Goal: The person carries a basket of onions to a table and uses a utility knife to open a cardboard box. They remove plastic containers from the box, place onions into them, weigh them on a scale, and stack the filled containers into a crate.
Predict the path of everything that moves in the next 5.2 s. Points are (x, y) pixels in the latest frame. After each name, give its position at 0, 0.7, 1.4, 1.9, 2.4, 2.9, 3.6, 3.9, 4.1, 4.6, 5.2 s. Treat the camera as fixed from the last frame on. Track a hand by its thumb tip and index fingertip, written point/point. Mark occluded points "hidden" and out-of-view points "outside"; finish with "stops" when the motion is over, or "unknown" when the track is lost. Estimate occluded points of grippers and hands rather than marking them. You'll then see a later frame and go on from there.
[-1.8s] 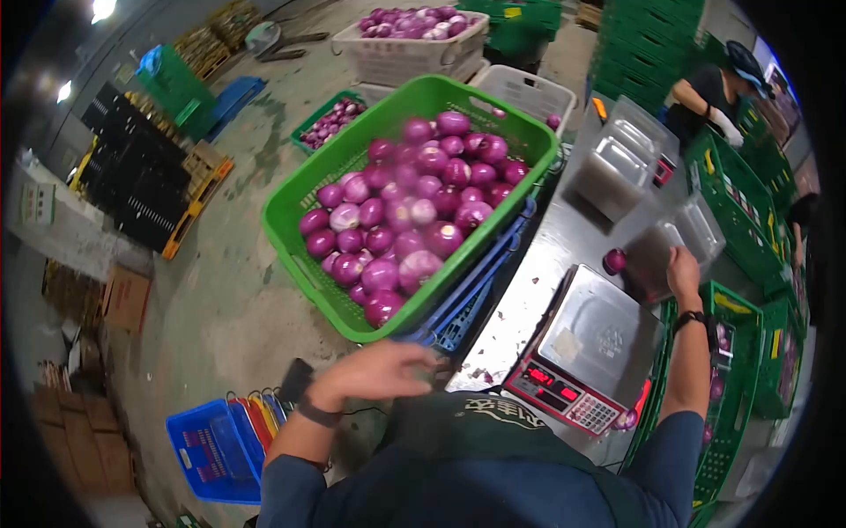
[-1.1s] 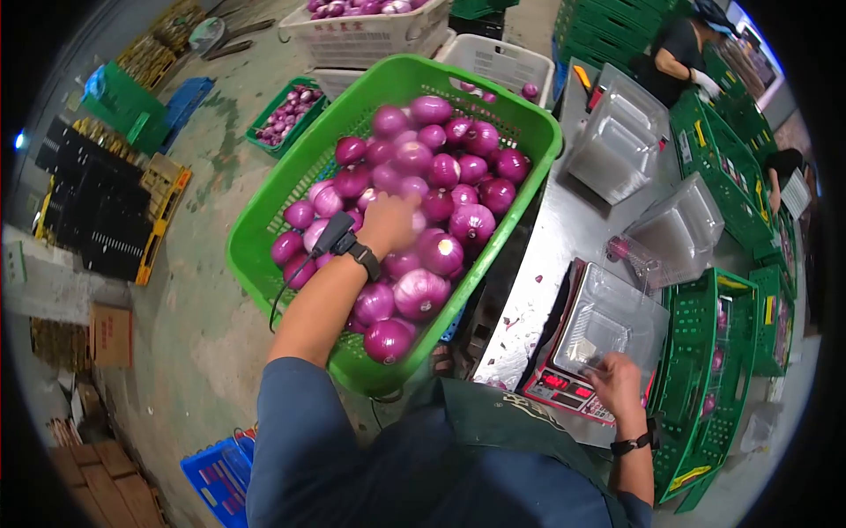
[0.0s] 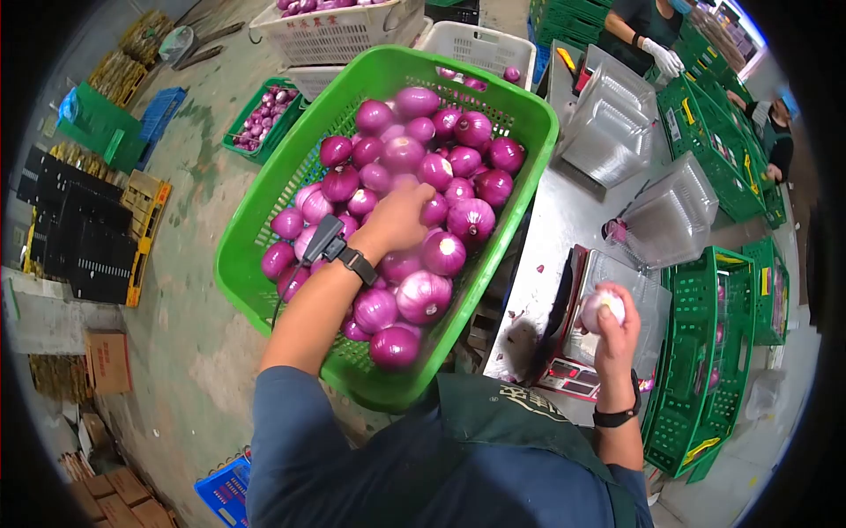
pale whitish onion: (601, 310) (624, 326) (620, 318) (621, 324) (644, 325) (670, 354) (691, 386) (688, 368) (681, 357) (629, 329) (629, 329)
purple onion with yellow root spot: (431, 209) (403, 189) (290, 242) (288, 286) (335, 293) (530, 367) (631, 343) (629, 344) (629, 344) (623, 339) (619, 351)
smooth purple onion: hidden hidden hidden (281, 297) (302, 318) (553, 287) (595, 335) (604, 346) stops
left hand: (423, 229)/(431, 195) (390, 187)/(407, 163) (308, 212)/(306, 211) (312, 288)/(303, 269) (345, 318)/(339, 280) (575, 318)/(583, 276) (636, 366)/(644, 327) (618, 313)/(617, 292) (608, 329)/(607, 309) (605, 354)/(607, 324) (609, 340)/(608, 318)
right hand: (599, 307)/(601, 285) (630, 319)/(627, 304) (626, 311)/(621, 296) (627, 317)/(622, 302) (650, 321)/(648, 306) (679, 353)/(677, 333) (699, 383)/(697, 370) (692, 373)/(694, 353) (680, 367)/(687, 341) (625, 344)/(645, 321) (627, 363)/(641, 347)

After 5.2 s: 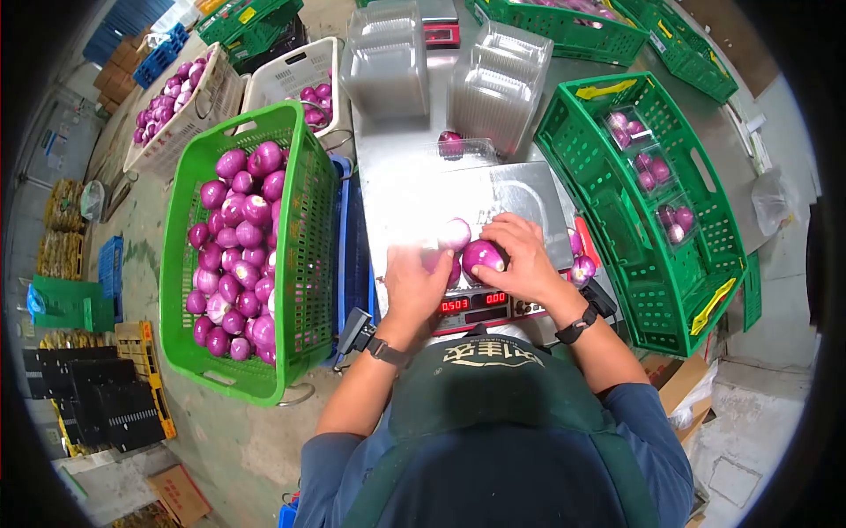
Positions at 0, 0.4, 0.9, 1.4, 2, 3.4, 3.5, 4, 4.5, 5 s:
clear plastic clamshell container: (459, 218) (459, 218) (472, 254) (501, 231) (759, 244) (323, 286) stops
clear plastic clamshell container: hidden hidden hidden hidden hidden (476, 79) (472, 81) (469, 83) (468, 219) (468, 219)
pale whitish onion: (453, 234) (453, 234) (465, 234) (482, 206) (745, 230) hidden hidden hidden hidden hidden
purple onion with yellow root spot: (482, 259) (485, 259) (488, 258) (510, 231) (744, 248) hidden hidden hidden hidden hidden
smooth purple onion: (446, 269) (439, 268) (445, 267) (464, 252) (728, 251) hidden hidden hidden hidden hidden
large striped purple onion: hidden hidden hidden hidden hidden hidden hidden hidden (209, 263) (338, 240)
left hand: (444, 256)/(427, 236) (383, 270)/(372, 262) (408, 298)/(412, 291) (450, 289)/(438, 285) (462, 268)/(456, 264) (186, 307)/(182, 308) (193, 306)/(188, 306) (239, 282)/(244, 260) (211, 254)/(212, 248) (239, 219)/(237, 218)
right hand: (479, 269)/(488, 243) (498, 198)/(511, 185) (531, 266)/(518, 212) (550, 257)/(554, 229) (732, 241)/(752, 249) (513, 98)/(514, 83) (491, 89)/(495, 82) (489, 110)/(507, 107) (402, 290)/(397, 244) (332, 274)/(344, 208)

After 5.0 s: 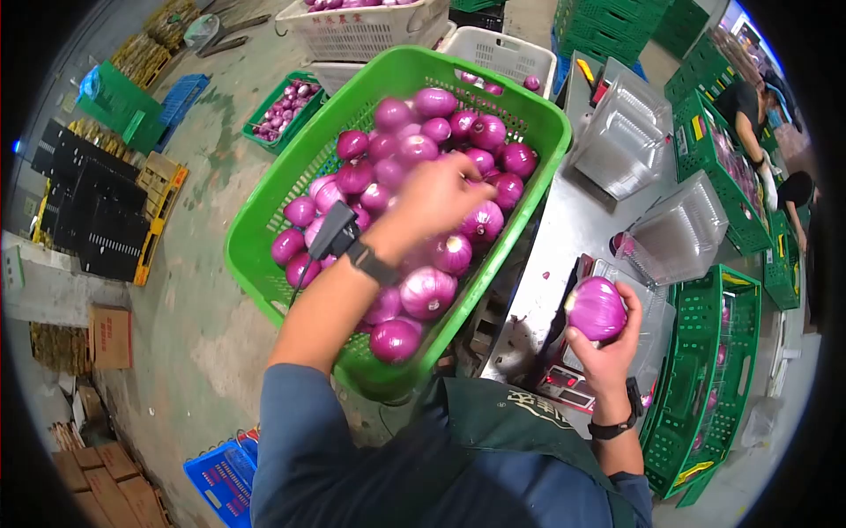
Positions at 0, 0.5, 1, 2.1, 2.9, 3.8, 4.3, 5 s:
large striped purple onion: (596, 309) (651, 341) (647, 346) (649, 354) (664, 361) (651, 376) (636, 367) (634, 368)
light purple onion: hidden hidden hidden (327, 233) (367, 214) (638, 311) (634, 337) (632, 337)
purple onion with pale tip: hidden hidden hidden hidden (336, 281) (614, 360) stops
left hand: (491, 196)/(475, 187) (455, 184)/(459, 154) (458, 261)/(432, 231) (340, 266)/(337, 245) (357, 239)/(375, 214) (651, 328)/(642, 295) (624, 357)/(646, 334) (584, 369)/(582, 356)
right hand: (571, 331)/(617, 286) (653, 352)/(658, 321) (645, 362)/(654, 331) (671, 359)/(653, 338) (669, 378)/(674, 344) (636, 393)/(668, 362) (626, 381)/(651, 358) (662, 332)/(673, 306)

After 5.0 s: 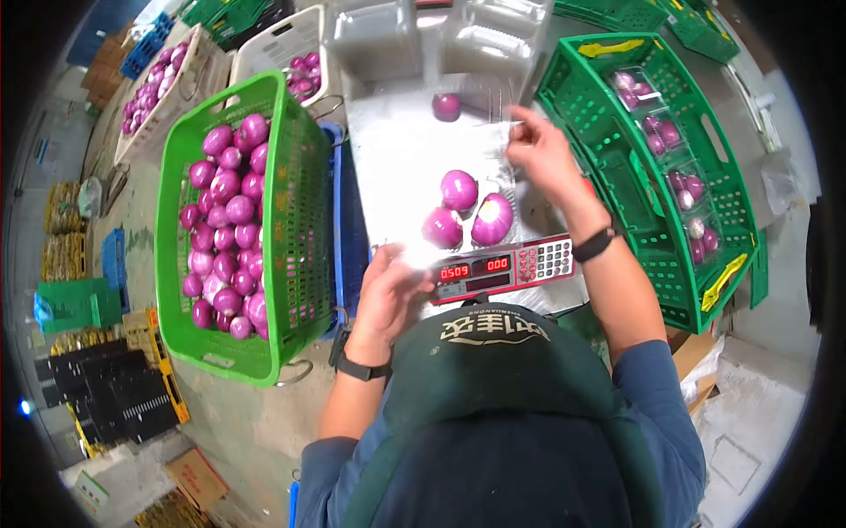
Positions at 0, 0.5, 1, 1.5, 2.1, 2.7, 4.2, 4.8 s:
clear plastic clamshell container: (469, 178) (473, 202) (658, 89) (651, 98) (603, 98) hidden hidden hidden
clear plastic clamshell container: (496, 24) (496, 24) (496, 24) (496, 24) (496, 24) (492, 27) (410, 182) (410, 182)
large striped purple onion: (492, 219) (508, 208) (694, 113) (668, 109) (613, 108) hidden hidden hidden
light purple onion: (459, 190) (480, 183) (669, 77) (656, 92) (596, 93) hidden hidden hidden
purple onion with pale tip: (443, 227) (460, 223) (645, 104) (640, 102) (592, 108) hidden hidden hidden
round purple onion: hidden hidden hidden hidden hidden hidden (269, 240) (388, 211)
left hand: (409, 260)/(412, 247) (426, 252)/(418, 249) (446, 238)/(437, 212) (271, 332)/(260, 332) (275, 326)/(273, 338) (270, 332)/(267, 339) (216, 239)/(219, 220) (208, 237)/(189, 225)
right hand: (507, 157)/(509, 120) (543, 237)/(535, 204) (684, 114)/(700, 117) (672, 99)/(677, 115) (617, 100)/(628, 98) (486, 46)/(488, 42) (270, 267)/(258, 217) (371, 226)/(391, 180)

